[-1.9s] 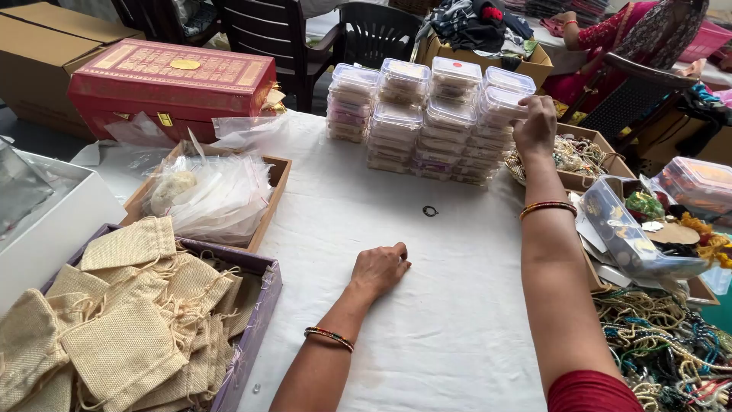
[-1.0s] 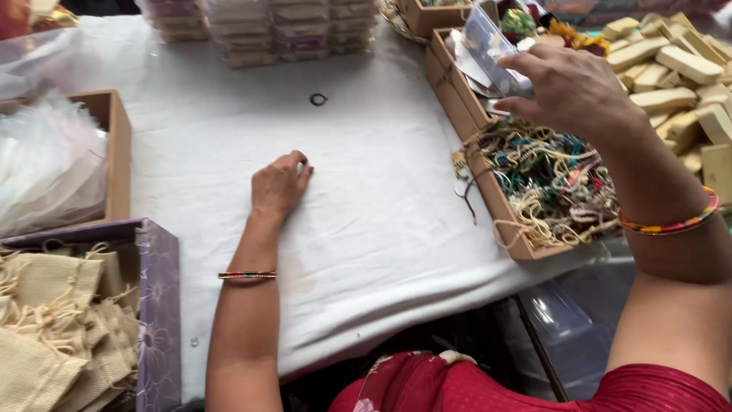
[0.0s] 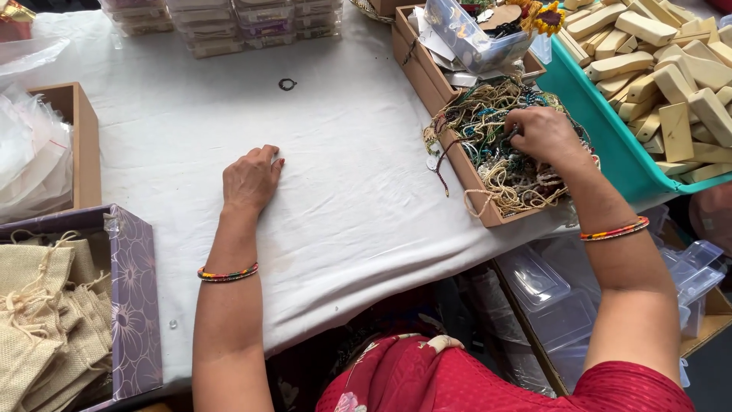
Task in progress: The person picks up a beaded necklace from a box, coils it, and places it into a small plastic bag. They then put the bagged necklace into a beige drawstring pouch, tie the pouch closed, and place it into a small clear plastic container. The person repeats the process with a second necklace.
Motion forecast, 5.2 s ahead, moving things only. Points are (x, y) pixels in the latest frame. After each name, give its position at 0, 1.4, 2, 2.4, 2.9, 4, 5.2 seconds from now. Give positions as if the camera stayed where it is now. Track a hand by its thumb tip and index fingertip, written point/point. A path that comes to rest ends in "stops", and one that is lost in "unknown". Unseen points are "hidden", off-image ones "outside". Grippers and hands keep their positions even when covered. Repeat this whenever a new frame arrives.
dark beaded necklace: hidden (284, 155) (270, 167) (281, 156) (279, 160) (294, 150) (286, 161)
brown beaded strand: hidden (277, 195) (307, 183) (409, 120) stops
left hand: (280, 162)/(274, 156) (286, 155)/(280, 145) (221, 156)/(227, 155) (222, 156)/(227, 156) (263, 142)/(251, 143) (266, 145)/(251, 148) (261, 140)/(258, 140)
right hand: (513, 141)/(507, 127) (301, 186)/(293, 169) (330, 181)/(332, 180) (420, 94)/(430, 84) (286, 164)/(277, 128) (282, 100)/(274, 89) (288, 122)/(282, 122)

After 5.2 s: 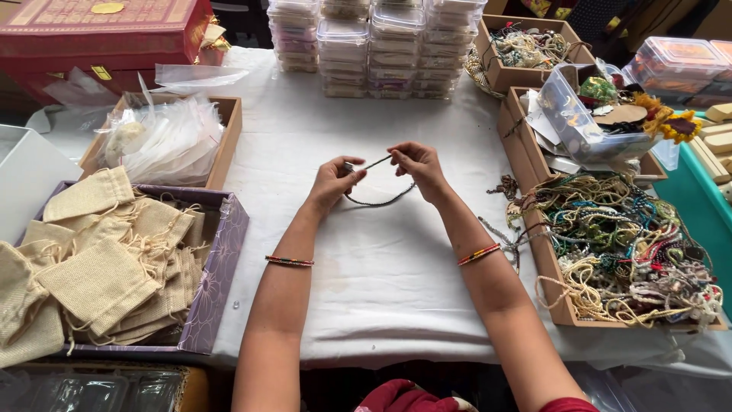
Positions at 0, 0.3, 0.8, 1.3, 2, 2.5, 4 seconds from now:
dark beaded necklace: (379, 190) (383, 191) (378, 180) (369, 177) (376, 185) (354, 176) (358, 179)
left hand: (365, 165)/(361, 165) (367, 170)/(371, 176) (359, 164)/(366, 170) (347, 157)/(358, 165) (368, 172)/(371, 186) (332, 152)/(345, 156) (361, 164)/(360, 169)
right hand: (392, 156)/(386, 155) (401, 152)/(398, 148) (403, 158)/(406, 147) (373, 177)/(374, 178) (392, 158)/(389, 164) (369, 180)/(373, 177) (361, 193)/(358, 187)

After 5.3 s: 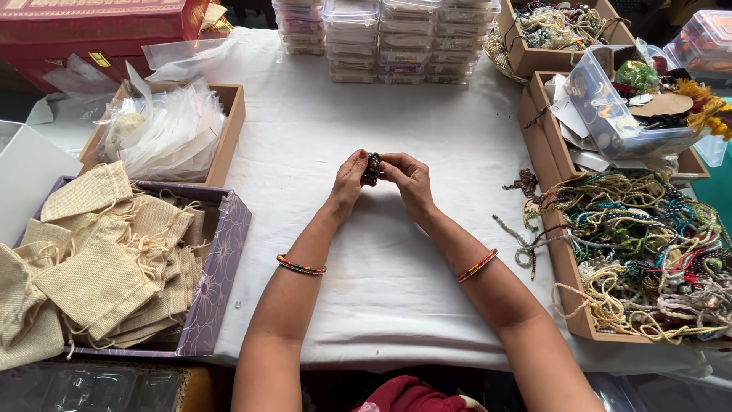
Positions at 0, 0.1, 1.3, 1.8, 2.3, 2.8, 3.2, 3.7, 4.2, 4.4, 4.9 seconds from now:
dark beaded necklace: (372, 169) (370, 170) (377, 171) (378, 169) (369, 173) (370, 171) (426, 131) (415, 131) (401, 138) (398, 145) (392, 159)
creased clear plastic bag: (190, 56) (190, 56) (190, 56) (190, 56) (190, 56) (269, 12) (343, 130) (318, 165) (309, 63) (237, 20) (100, 33)
left hand: (363, 150)/(375, 166) (361, 150)/(374, 165) (372, 154)/(372, 165) (370, 153)/(368, 169) (217, 58)/(211, 59) (282, 57)/(286, 49) (312, 110)/(325, 102) (371, 186)/(355, 148) (342, 109)/(345, 100) (262, 47)/(264, 49) (96, 46)/(107, 34)
right hand: (383, 165)/(379, 159) (380, 167)/(378, 161) (385, 163)/(382, 161) (384, 162)/(383, 159) (374, 168)/(373, 164) (376, 167)/(375, 162) (432, 128)/(434, 126) (425, 127)/(425, 126) (410, 132)/(410, 131) (407, 140)/(407, 137) (401, 154)/(402, 150)

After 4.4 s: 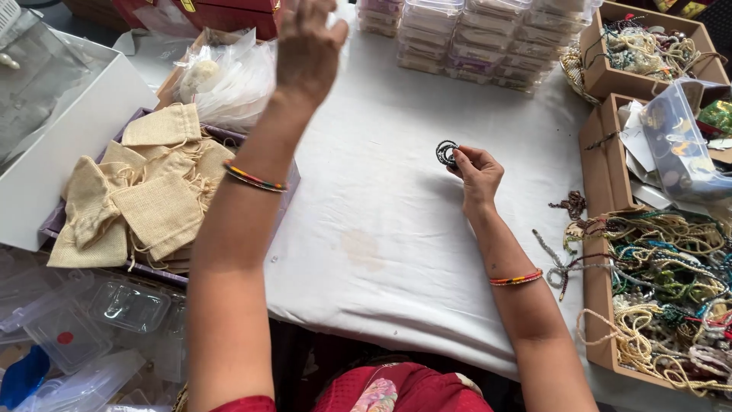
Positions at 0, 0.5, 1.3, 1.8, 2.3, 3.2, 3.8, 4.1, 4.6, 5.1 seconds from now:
dark beaded necklace: (447, 153) (438, 167) (434, 167) (430, 168) (430, 169) (428, 171) stops
creased clear plastic bag: (337, 23) (203, 12) hidden hidden hidden hidden hidden hidden hidden hidden
small clear zip bag: hidden hidden hidden hidden hidden hidden (230, 59) (232, 61) (217, 53) (215, 23)
round cream stone: (200, 76) (200, 76) (200, 76) (203, 76) (206, 76) (236, 80) (262, 98) stops
left hand: (334, 31)/(336, 34) (179, 6)/outside (286, 88)/(274, 66) (233, 84)/(210, 59) (245, 100)/(184, 71) (249, 99)/(227, 64) (250, 61)/(250, 63) (261, 75)/(257, 80) (222, 65)/(217, 60) (196, 19)/(196, 18)
right hand: (458, 150)/(459, 147) (449, 163)/(450, 159) (445, 163)/(445, 159) (440, 166)/(441, 160) (439, 167)/(440, 161) (437, 169)/(438, 163) stops

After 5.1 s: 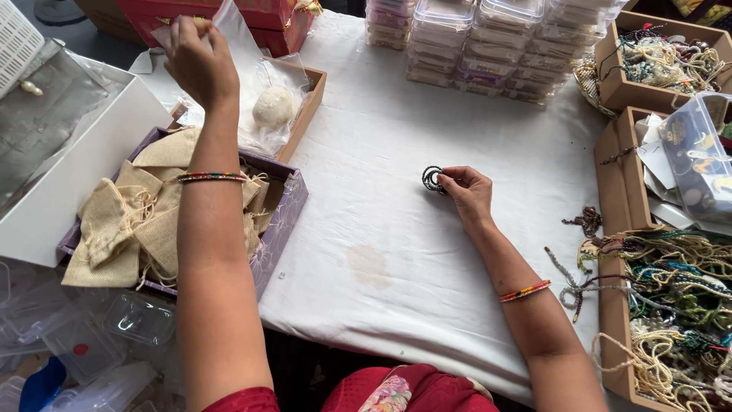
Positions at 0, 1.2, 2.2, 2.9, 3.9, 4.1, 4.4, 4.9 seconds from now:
small clear zip bag: (229, 34) (416, 144) (419, 156) (417, 147) (436, 162) (430, 156) (434, 157) (428, 175)
left hand: (210, 31)/(211, 30) (429, 171)/(424, 165) (428, 187)/(440, 168) (422, 178)/(437, 163) (432, 177)/(435, 164) (426, 169)/(425, 161) (427, 172)/(427, 156) (407, 166)/(418, 167)
right hand: (440, 176)/(441, 170) (435, 182)/(433, 176) (445, 173)/(449, 174) (431, 192)/(426, 174) (459, 159)/(462, 152) (450, 170)/(451, 167) stops

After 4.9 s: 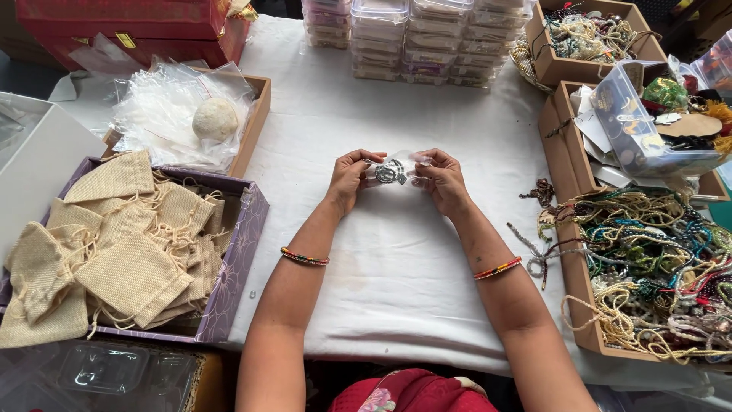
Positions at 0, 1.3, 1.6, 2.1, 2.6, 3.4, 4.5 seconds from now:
dark beaded necklace: (389, 172) (400, 187) (392, 181) (399, 172) (401, 187) (397, 182) (396, 184)
left hand: (370, 161)/(381, 160) (396, 178)/(395, 176) (376, 171)/(384, 169) (396, 169)/(395, 160) (411, 196)/(406, 153) (410, 195)/(404, 184) (399, 177)/(394, 166)
right hand: (416, 163)/(416, 159) (410, 169)/(406, 165) (408, 176)/(399, 169) (406, 170)/(406, 164) (413, 162)/(417, 161) (414, 159)/(418, 153) (410, 165)/(413, 152)

